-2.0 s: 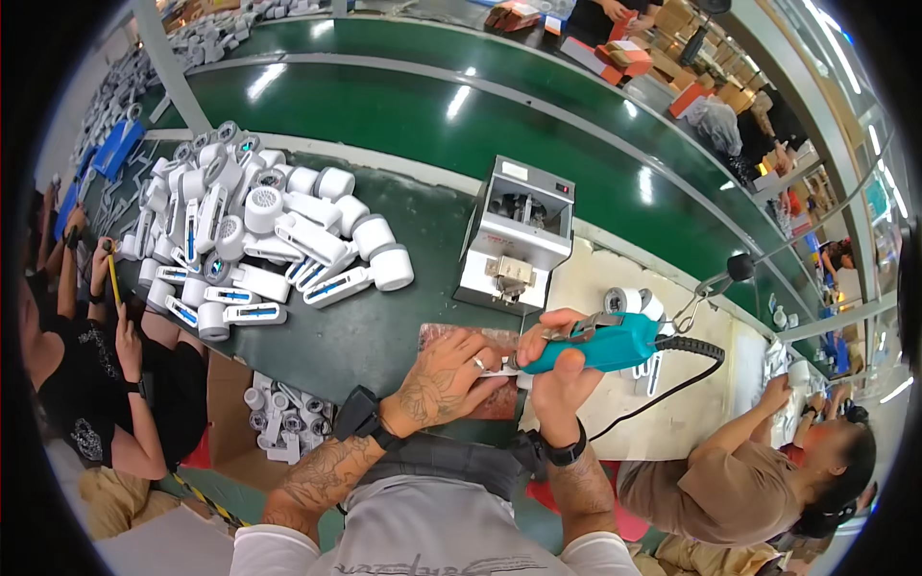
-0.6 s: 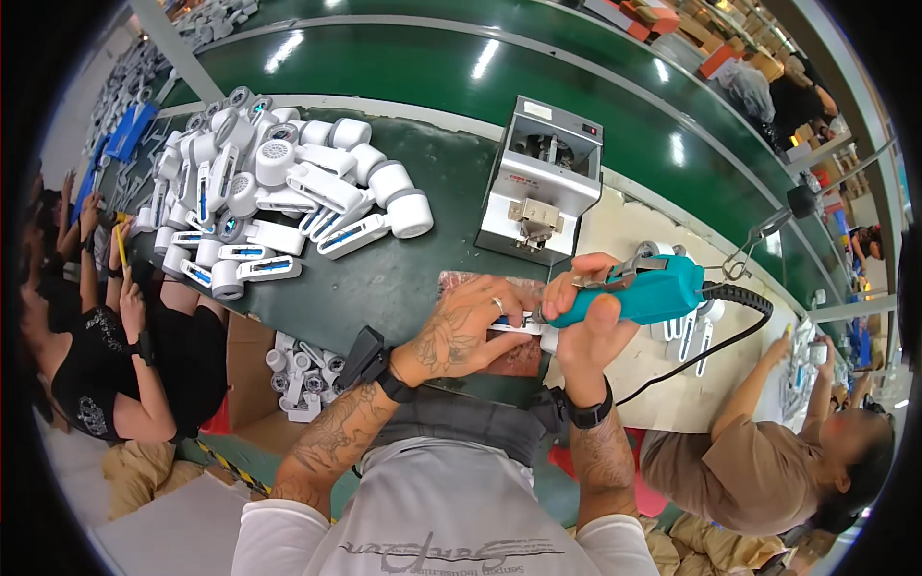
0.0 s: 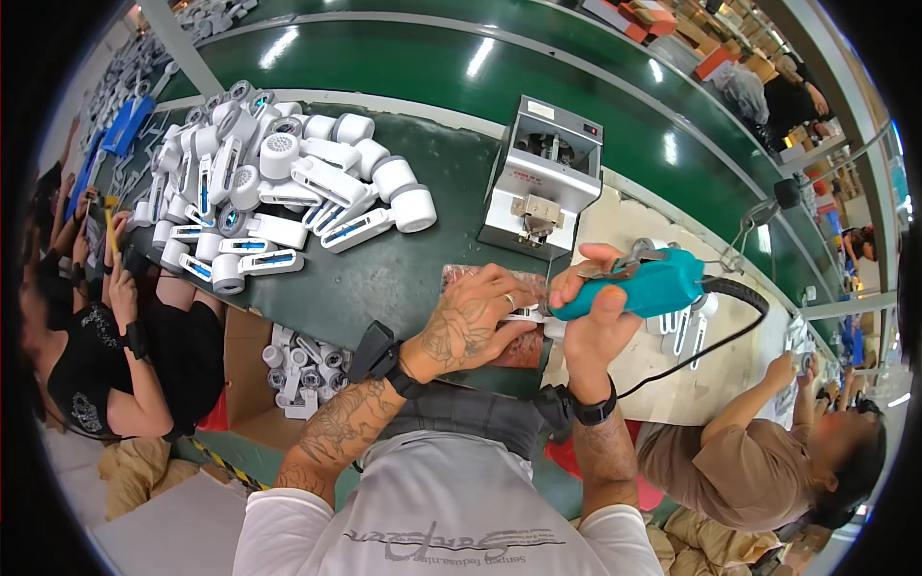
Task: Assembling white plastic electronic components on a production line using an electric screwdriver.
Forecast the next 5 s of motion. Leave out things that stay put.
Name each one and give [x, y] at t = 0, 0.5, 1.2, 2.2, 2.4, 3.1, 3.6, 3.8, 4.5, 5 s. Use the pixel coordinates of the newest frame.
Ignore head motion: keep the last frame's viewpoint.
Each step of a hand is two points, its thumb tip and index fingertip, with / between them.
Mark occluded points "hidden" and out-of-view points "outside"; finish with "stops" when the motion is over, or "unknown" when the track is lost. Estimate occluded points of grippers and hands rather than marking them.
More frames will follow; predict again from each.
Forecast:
teal electric screwdriver: [634, 289] [605, 189] [631, 258] [652, 257] [658, 262] [605, 199] [638, 286] [632, 293] [600, 287] [664, 265]
white handheld fan: [530, 320] [531, 314] [535, 310] [542, 309] [542, 311] [535, 309] [539, 301] [536, 307] [531, 306] [535, 324]
left hand: [530, 324]/[533, 302] [529, 331]/[539, 298] [531, 327]/[535, 288] [532, 327]/[536, 288] [530, 328]/[535, 288] [527, 327]/[535, 288] [528, 316]/[535, 285] [527, 318]/[535, 287] [524, 323]/[534, 289] [511, 339]/[511, 318]
right hand: [618, 298]/[588, 258] [578, 178]/[567, 178] [606, 256]/[587, 236] [631, 251]/[612, 230] [641, 255]/[617, 237] [576, 193]/[564, 188] [619, 293]/[595, 255] [612, 300]/[589, 264] [571, 280]/[563, 273] [649, 251]/[647, 240]

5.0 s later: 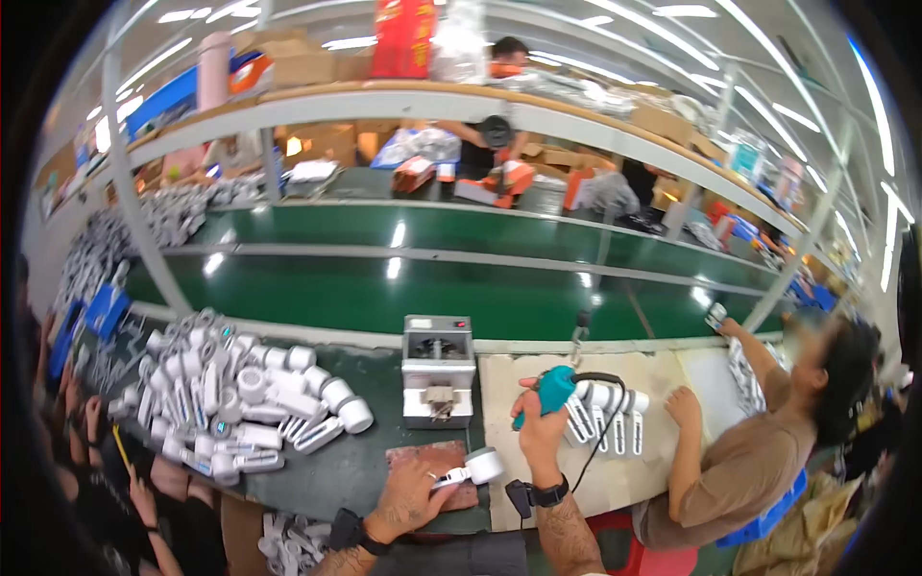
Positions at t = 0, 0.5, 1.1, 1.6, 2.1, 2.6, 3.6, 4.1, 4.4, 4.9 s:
teal electric screwdriver: [546, 395] [555, 418] [563, 463] [595, 491] [566, 472] [549, 457] [510, 437] stops
white handheld fan: [465, 471] [193, 383] hidden hidden hidden hidden hidden hidden hidden hidden
white handheld fan: [575, 410] [575, 410] [575, 410] [560, 406] [544, 405] [480, 464] [480, 472] stops
left hand: [451, 486]/[445, 472] [201, 399]/[198, 391] [497, 473]/[488, 458] [579, 418]/[554, 422] [546, 419]/[538, 402] [468, 477]/[470, 458] [465, 481]/[458, 460] [468, 479]/[453, 469] stops
right hand: [527, 391]/[528, 383] [542, 419]/[536, 400] [532, 466]/[538, 443] [560, 499]/[570, 474] [534, 484]/[541, 466] [526, 466]/[524, 454] [510, 446]/[486, 422] [504, 449]/[484, 423] stops

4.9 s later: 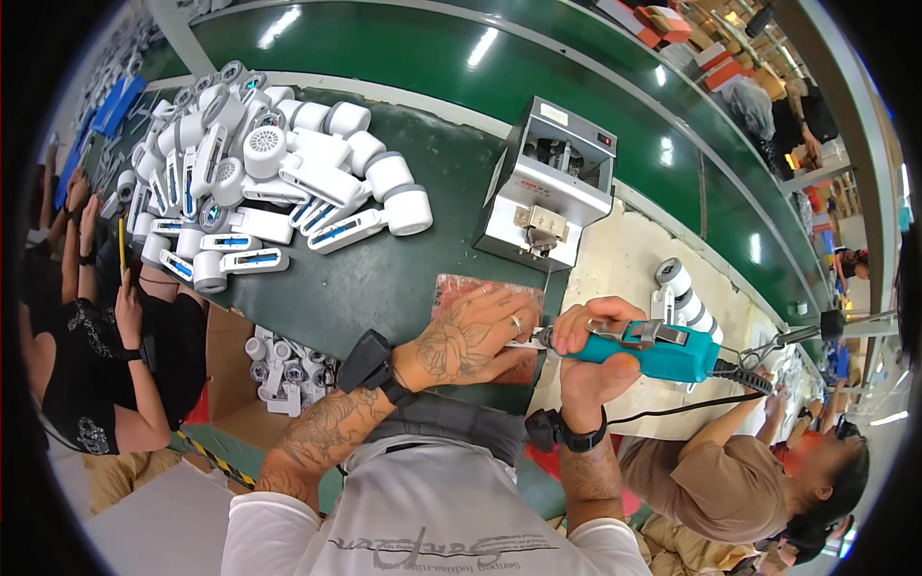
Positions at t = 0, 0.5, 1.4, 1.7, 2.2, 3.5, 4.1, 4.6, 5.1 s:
teal electric screwdriver: [641, 347] [684, 363] [671, 289] [650, 278] [650, 309] [628, 212] [652, 281] [632, 292] [639, 271]
white handheld fan: [532, 340] [555, 326] [584, 318] [572, 323] [557, 345] [531, 322] [542, 327] [537, 327] [541, 319]
left hand: [526, 351]/[522, 332] [533, 345]/[538, 322] [510, 356]/[526, 328] [513, 352]/[528, 327] [522, 345]/[529, 323] [523, 337]/[531, 301] [524, 332]/[536, 302] stops
right hand: [637, 371]/[598, 300] [680, 385]/[635, 325] [645, 270]/[646, 250] [615, 266]/[635, 241] [624, 302]/[644, 277] [605, 209]/[585, 187] [640, 286]/[606, 245] [615, 297]/[587, 272] [621, 267]/[593, 241]

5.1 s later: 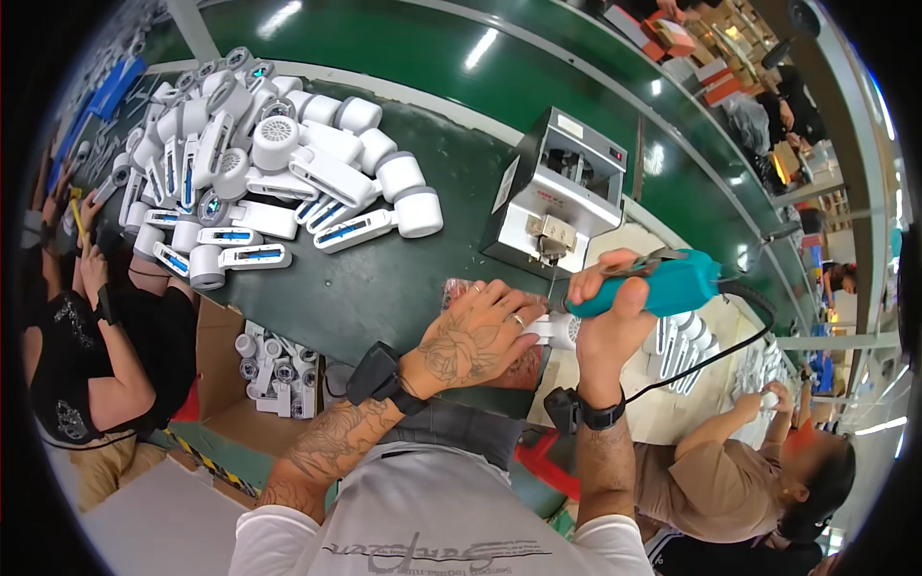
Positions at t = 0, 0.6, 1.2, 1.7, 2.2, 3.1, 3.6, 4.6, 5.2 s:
teal electric screwdriver: [648, 288] [641, 248] [641, 336] [632, 328] [654, 416] [650, 446] [670, 422] [641, 231] [652, 291]
white handheld fan: [549, 330] [542, 326] [542, 329] [529, 332] [209, 147] hidden hidden hidden hidden
white handheld fan: [658, 302] [658, 302] [658, 302] [658, 302] [658, 302] [657, 302] [641, 308] [550, 324] [553, 330]
left hand: [530, 340]/[539, 309] [526, 336]/[539, 307] [528, 343]/[540, 313] [526, 345]/[533, 320] [208, 173]/[197, 157] [664, 326]/[640, 307] [632, 326]/[622, 298] [540, 326]/[534, 314] [538, 324]/[535, 311]
right hand: [635, 285]/[604, 257] [628, 245]/[600, 232] [630, 347]/[602, 310] [629, 339]/[603, 317] [654, 437]/[618, 381] [619, 451]/[623, 409] [643, 423]/[644, 389] [623, 219]/[599, 200] [641, 288]/[611, 261]

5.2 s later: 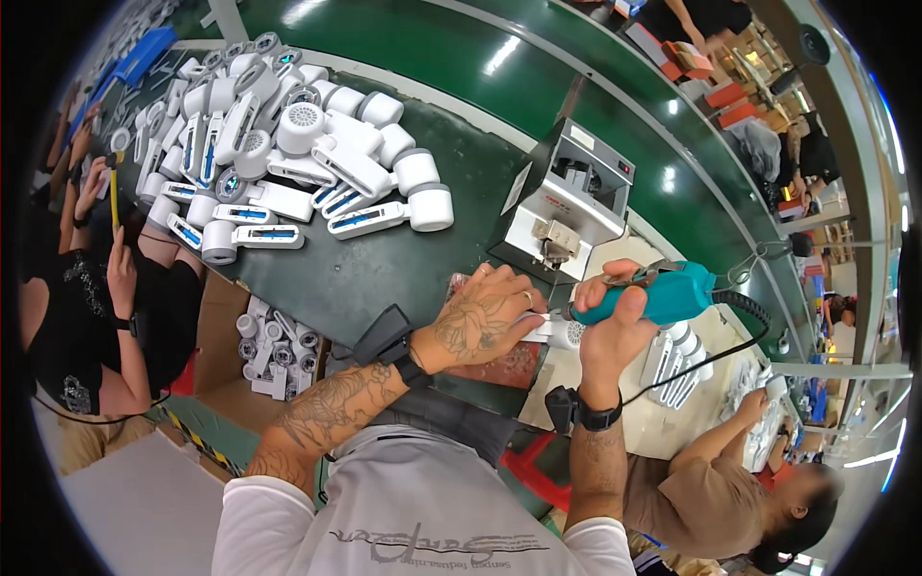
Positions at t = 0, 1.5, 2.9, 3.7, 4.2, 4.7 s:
teal electric screwdriver: [648, 297] [636, 244] [634, 329] [647, 429] [640, 435] [646, 439]
white handheld fan: [550, 331] [539, 324] [536, 322] [192, 100] hidden hidden
white handheld fan: [663, 350] [663, 350] [663, 350] [663, 350] [663, 350] [603, 315]
left hand: [537, 323]/[534, 311] [531, 319]/[533, 308] [524, 317]/[533, 306] [188, 115]/[192, 110] [606, 345]/[615, 317] [595, 356]/[616, 324]
right hand: [638, 292]/[611, 266] [617, 229]/[597, 220] [618, 333]/[598, 316] [659, 444]/[626, 398] [625, 457]/[611, 402] [638, 458]/[623, 407]

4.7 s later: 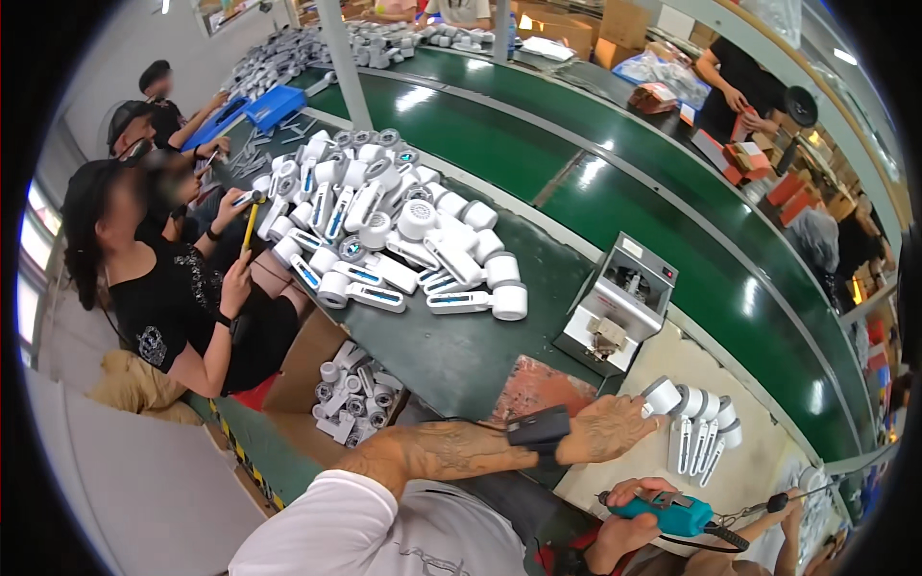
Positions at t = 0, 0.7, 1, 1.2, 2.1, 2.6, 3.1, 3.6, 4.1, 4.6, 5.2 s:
teal electric screwdriver: [663, 510] [673, 419] [673, 345] [667, 326] [668, 375] [664, 379] [664, 379] [663, 369] [663, 328] [663, 396] [675, 420]
white handheld fan: [648, 405] [594, 406] [592, 397] [592, 400] [592, 409] [592, 409] [591, 408] [591, 408] [589, 403] [591, 404] [601, 411]
left hand: [636, 441]/[658, 412] [580, 414]/[586, 392] [584, 404]/[585, 385] [583, 402]/[580, 388] [583, 396]/[580, 388] [583, 397]/[581, 388] [583, 399]/[584, 390] [583, 396]/[585, 387] [584, 394]/[584, 387] [581, 393]/[583, 387] [586, 401]/[589, 392]
right hand: [649, 522]/[649, 482] [672, 424]/[655, 384] [658, 340]/[652, 318] [648, 317]/[644, 300] [651, 368]/[644, 351] [648, 374]/[640, 363] [649, 375]/[638, 366] [651, 363]/[639, 357] [640, 318]/[636, 313] [655, 393]/[644, 372] [664, 411]/[653, 400]

